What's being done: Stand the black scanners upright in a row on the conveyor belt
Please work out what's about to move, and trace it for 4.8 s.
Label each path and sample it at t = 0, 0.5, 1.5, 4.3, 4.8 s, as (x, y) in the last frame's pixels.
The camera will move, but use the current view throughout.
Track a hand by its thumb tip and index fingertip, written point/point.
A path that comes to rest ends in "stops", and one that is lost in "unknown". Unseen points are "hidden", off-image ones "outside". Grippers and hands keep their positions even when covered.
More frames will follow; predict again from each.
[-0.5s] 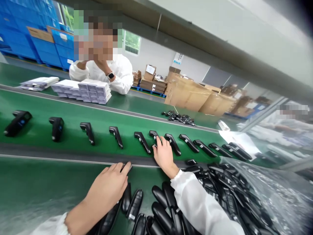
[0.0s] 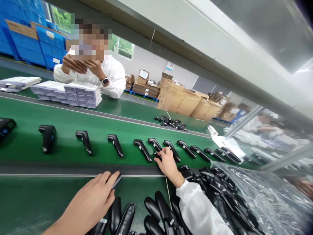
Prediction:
black plastic cover: (116, 181) (122, 176) (167, 152) hidden hidden
black plastic cover: (157, 155) (165, 148) hidden hidden hidden
left hand: (111, 188)/(118, 173) (126, 180)/(128, 164) unknown
right hand: (157, 157)/(158, 156) (166, 149)/(166, 147) (170, 157)/(167, 148) (201, 163)/(207, 162) (205, 165)/(205, 163)

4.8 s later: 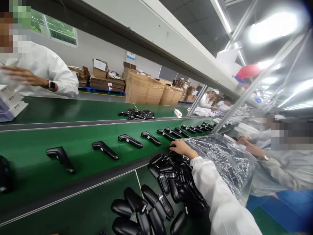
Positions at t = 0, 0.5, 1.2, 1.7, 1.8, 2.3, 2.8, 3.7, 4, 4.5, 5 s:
black plastic cover: (173, 146) (169, 155) (155, 151) (156, 160) (159, 164) (148, 145) hidden hidden hidden hidden hidden
black plastic cover: hidden hidden (145, 175) (134, 183) (122, 183) (106, 182) (124, 157) (144, 145) hidden hidden hidden
black plastic cover: hidden hidden hidden hidden hidden hidden hidden hidden (136, 167) (137, 146) (152, 150)
right hand: (170, 148)/(170, 146) (165, 156)/(165, 154) (160, 147)/(153, 145) (155, 165)/(151, 158) (157, 168)/(153, 163) (149, 147)/(146, 141) (141, 149)/(137, 145) (144, 148)/(140, 141) (144, 145)/(143, 140) (139, 150)/(136, 140) (153, 153)/(149, 148)

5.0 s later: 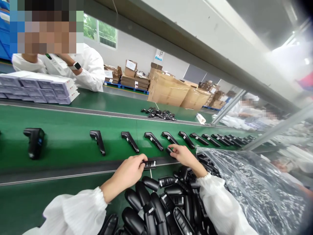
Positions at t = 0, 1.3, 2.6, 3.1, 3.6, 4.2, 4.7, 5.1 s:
black plastic cover: (149, 164) (153, 146) hidden hidden hidden hidden hidden hidden
black plastic cover: hidden hidden (160, 150) (158, 145) (162, 144) hidden hidden hidden
black plastic cover: hidden hidden (64, 215) (84, 199) (87, 185) (120, 175) (144, 149) hidden
left hand: (143, 163)/(147, 163) (148, 187)/(152, 183) (62, 219)/(78, 201) (79, 205)/(89, 192) (83, 187)/(93, 177) (114, 181)/(122, 168) (82, 234)/(92, 213) (88, 188)/(91, 189)
right hand: (171, 154)/(167, 148) (151, 147)/(151, 140) (160, 151)/(155, 145) (156, 148)/(154, 141) (162, 146)/(158, 139) (128, 169)/(126, 161) (143, 152)/(142, 144) (127, 154)/(130, 147)

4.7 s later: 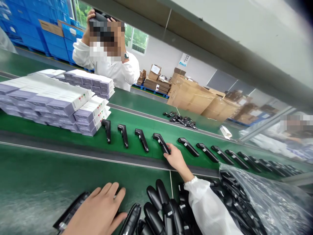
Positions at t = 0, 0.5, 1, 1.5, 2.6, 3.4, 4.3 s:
black plastic cover: hidden (129, 176) (160, 147) hidden hidden hidden hidden
black plastic cover: hidden hidden hidden hidden (120, 178) (163, 146) hidden
left hand: (117, 209)/(123, 195) (129, 172)/(129, 174) unknown
right hand: (166, 153)/(165, 145) (155, 151)/(157, 146) (159, 149)/(158, 142) (141, 170)/(138, 158) (153, 153)/(150, 148) (165, 147)/(163, 141) (222, 191)/(223, 184)

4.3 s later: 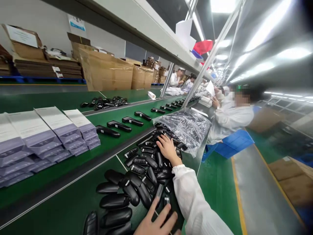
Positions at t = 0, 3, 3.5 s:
black plastic cover: hidden (151, 171) (81, 153)
right hand: (158, 141)/(158, 136) (149, 171)/(147, 168) (79, 156)/(75, 153)

